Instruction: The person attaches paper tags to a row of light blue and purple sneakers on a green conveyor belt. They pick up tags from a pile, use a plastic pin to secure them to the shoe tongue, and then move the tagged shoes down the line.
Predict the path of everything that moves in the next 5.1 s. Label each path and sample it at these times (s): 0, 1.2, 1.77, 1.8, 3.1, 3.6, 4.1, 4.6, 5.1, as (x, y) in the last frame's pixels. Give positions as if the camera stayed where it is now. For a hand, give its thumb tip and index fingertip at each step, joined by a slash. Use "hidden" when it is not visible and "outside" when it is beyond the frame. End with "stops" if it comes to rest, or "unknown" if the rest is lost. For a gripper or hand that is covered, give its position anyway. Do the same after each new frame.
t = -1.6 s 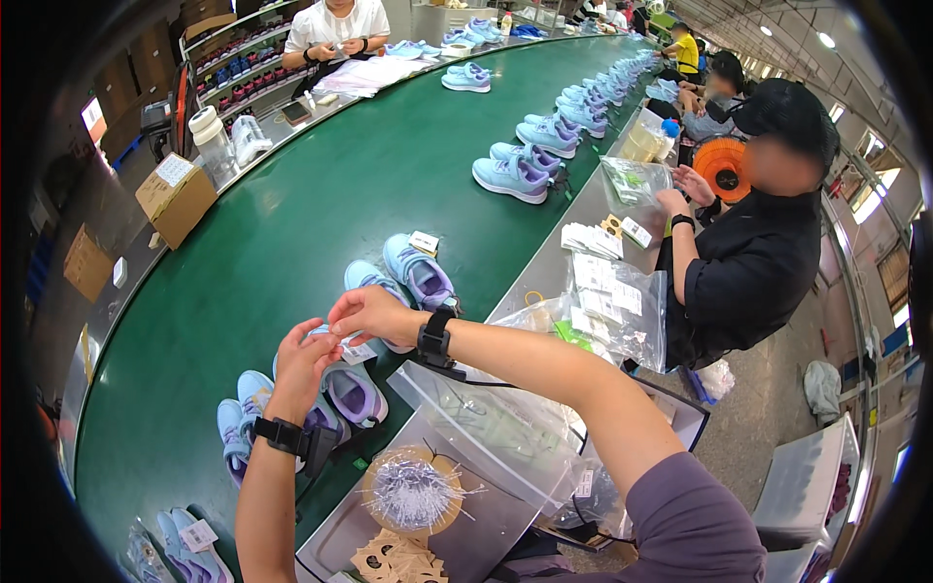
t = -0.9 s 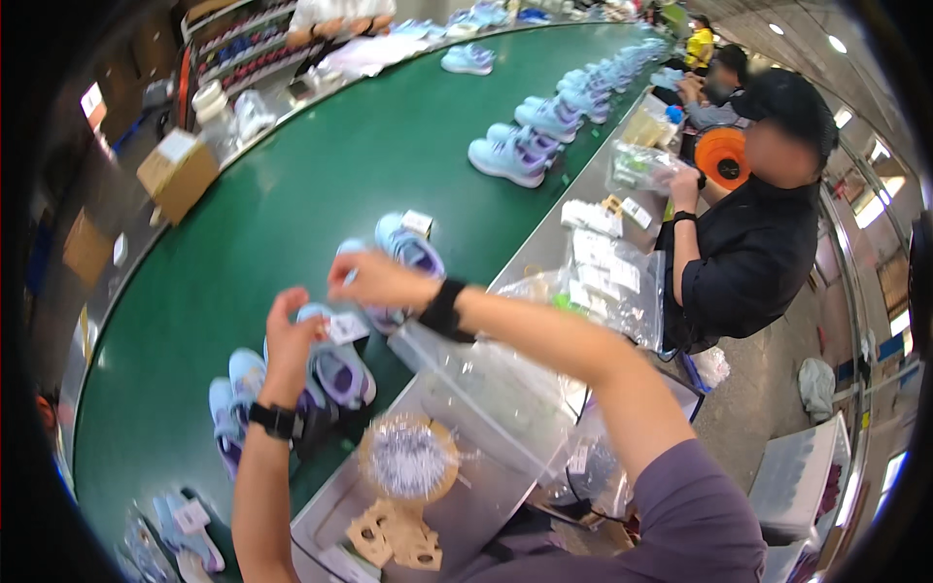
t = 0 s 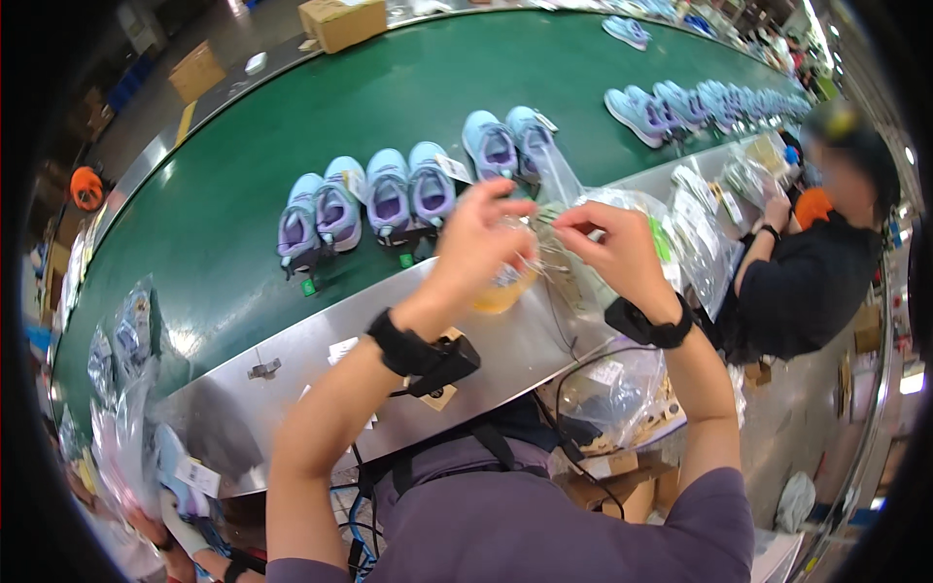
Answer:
white barcode tag with green backing: hidden (319, 402) hidden hidden (336, 409) (331, 419) (401, 392) (437, 400) (430, 392)
brown cardboard tag with black logo: hidden (432, 388) (432, 388) (432, 388) (432, 388) (437, 383) (453, 385) (469, 383) hidden
left hand: (528, 233)/(513, 189) (338, 405)/(319, 398) (338, 364)/(322, 359) (334, 364)/(318, 359) (341, 419)/(310, 396) (321, 419)/(318, 410) (392, 388)/(391, 373) (434, 396)/(432, 393) (421, 375)/(415, 367)
right hand: (567, 232)/(562, 224) (451, 426)/(450, 413) (429, 398)/(429, 378) (423, 400)/(421, 378) (408, 373)/(402, 348) (454, 396)/(458, 376) (466, 385)/(487, 375) (476, 385)/(485, 381) (458, 374)/(444, 361)

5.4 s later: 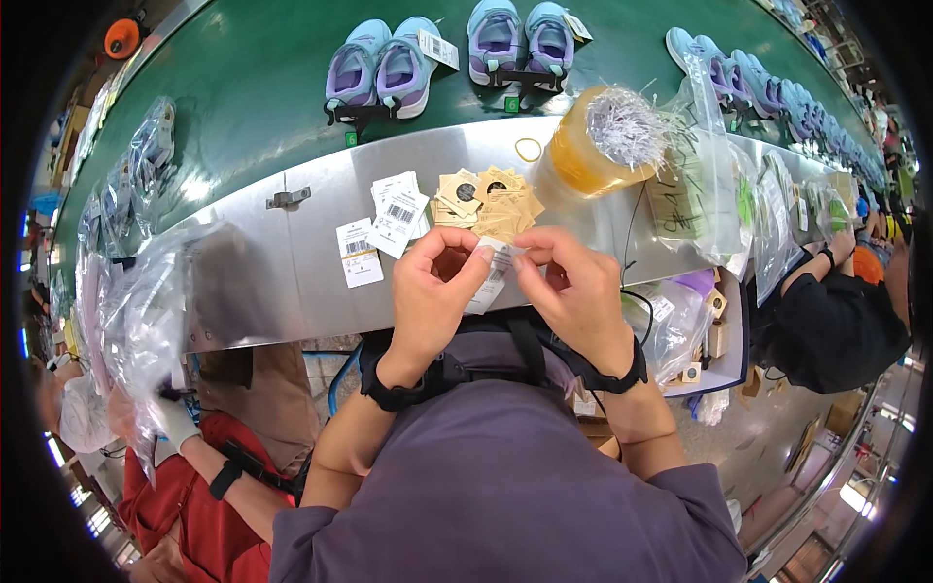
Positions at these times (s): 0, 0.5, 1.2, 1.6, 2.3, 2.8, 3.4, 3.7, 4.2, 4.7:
pair of light blue and purple sneakers: (698, 67) (698, 67) (698, 67) (698, 67) (655, 45) (591, 29) (562, 37) stops
white barcode tag with green backing: (491, 277) (495, 281) (622, 343) (694, 379) (816, 273) (600, 107) (595, 83) (580, 67) (574, 55) (565, 67)
brown cardboard tag with black logo: hidden hidden hidden (776, 345) (860, 176) hidden hidden hidden hidden hidden
left hand: (485, 249)/(478, 246) (499, 261)/(489, 259) (736, 347)/(739, 308) (830, 28)/(831, 36) (636, 93)/(632, 80) (599, 19)/(593, 19) (584, 22)/(580, 25) (585, 12)/(583, 15) outside (575, 6)/(566, 1)
right hand: (520, 259)/(525, 243) (523, 271)/(530, 248) (748, 292)/(758, 279) (798, 343)/(798, 337) (862, 153)/(850, 130) (625, 46)/(616, 45) (592, 27)/(591, 30) (602, 1)/(598, 2) outside outside

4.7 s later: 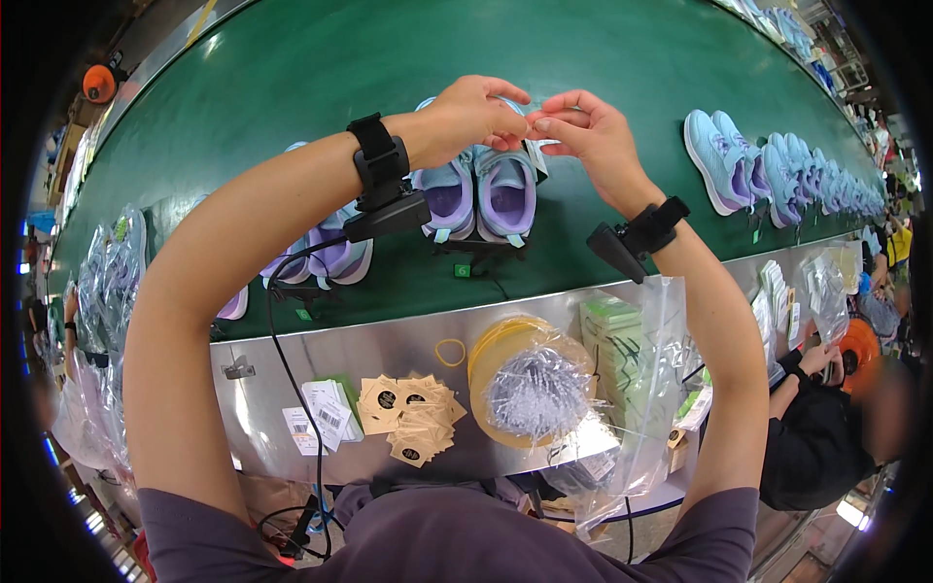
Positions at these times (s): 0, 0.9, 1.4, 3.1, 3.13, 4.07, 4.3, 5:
white barcode tag with green backing: (536, 157) (489, 136) (462, 126) stops
white barcode tag with green backing: (329, 417) (329, 417) (329, 417) (343, 417) (349, 428) (434, 464) (448, 477) (512, 512)
brown cardboard tag with black logo: (411, 452) (411, 452) (411, 452) (440, 424) (442, 425) hidden hidden hidden
left hand: (529, 126)/(524, 105) (518, 340)/(571, 226) (572, 398)/(621, 323) (328, 403)/(330, 401) (334, 409)/(336, 407) (426, 449)/(422, 432) (443, 463)/(435, 449) (512, 547)/(536, 541)
right hand: (541, 116)/(543, 102) (658, 437)/(653, 435) (636, 381)/(628, 365) (455, 413)/(469, 412) (458, 414)/(470, 412) (485, 478)/(479, 465) (476, 472)/(474, 477) (580, 507)/(582, 507)

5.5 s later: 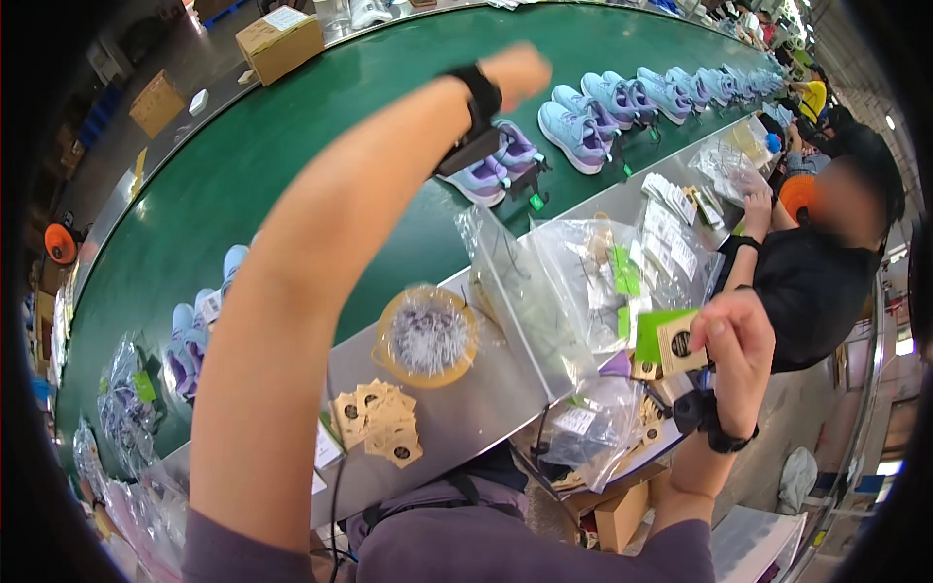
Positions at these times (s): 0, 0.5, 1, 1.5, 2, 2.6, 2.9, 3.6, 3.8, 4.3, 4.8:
pair of light blue and purple sneakers: (493, 163) (379, 195) (348, 227) (304, 254) stops
white barcode tag with green backing: (659, 335) (527, 163) (423, 221) (415, 213) (373, 193) (367, 203) (364, 208) (330, 220) (320, 223) stops
brown cardboard tag with black logo: (681, 344) (522, 150) hidden hidden hidden hidden hidden hidden hidden hidden hidden
left hand: (551, 79)/(536, 98) (420, 240)/(406, 229) (368, 201)/(369, 205) (358, 196)/(362, 197) (337, 171)/(346, 171) (345, 179)/(343, 163) (341, 186)/(337, 167) (358, 264)/(390, 205) (412, 367)/(445, 267) (463, 339)/(476, 288) (294, 409)/(284, 421)
right hand: (706, 321)/(704, 314) (526, 129)/(505, 127) (396, 190)/(392, 189) (379, 189)/(376, 194) (366, 155)/(360, 163) (352, 168)/(350, 163) (345, 180)/(346, 171) (461, 172)/(453, 162) (516, 331)/(497, 325) (595, 400)/(612, 401) (414, 446)/(409, 427)

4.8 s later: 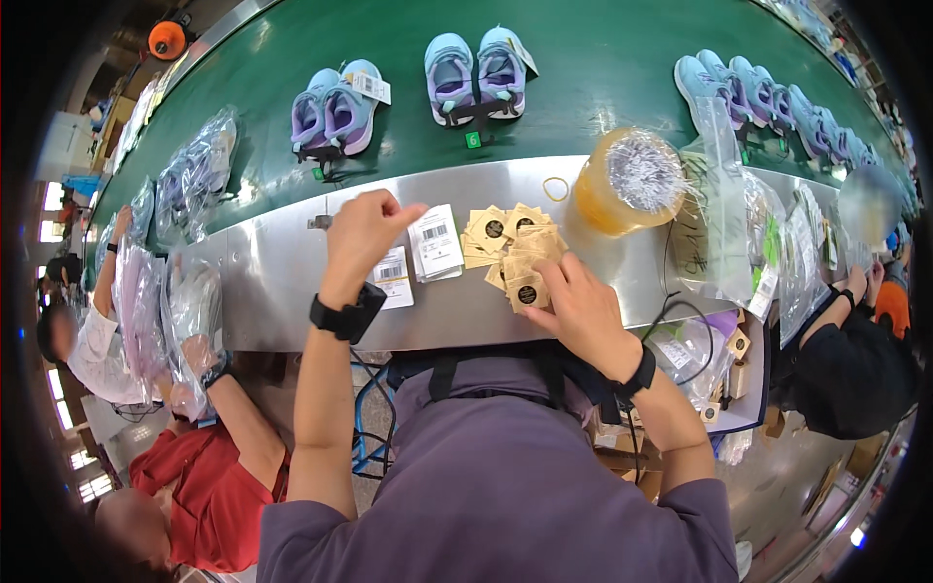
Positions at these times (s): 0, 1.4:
white barcode tag with green backing: (434, 238) (402, 237)
left hand: (420, 208)/(395, 220) (402, 215)/(415, 208)
right hand: (536, 301)/(546, 276) (569, 281)/(579, 279)

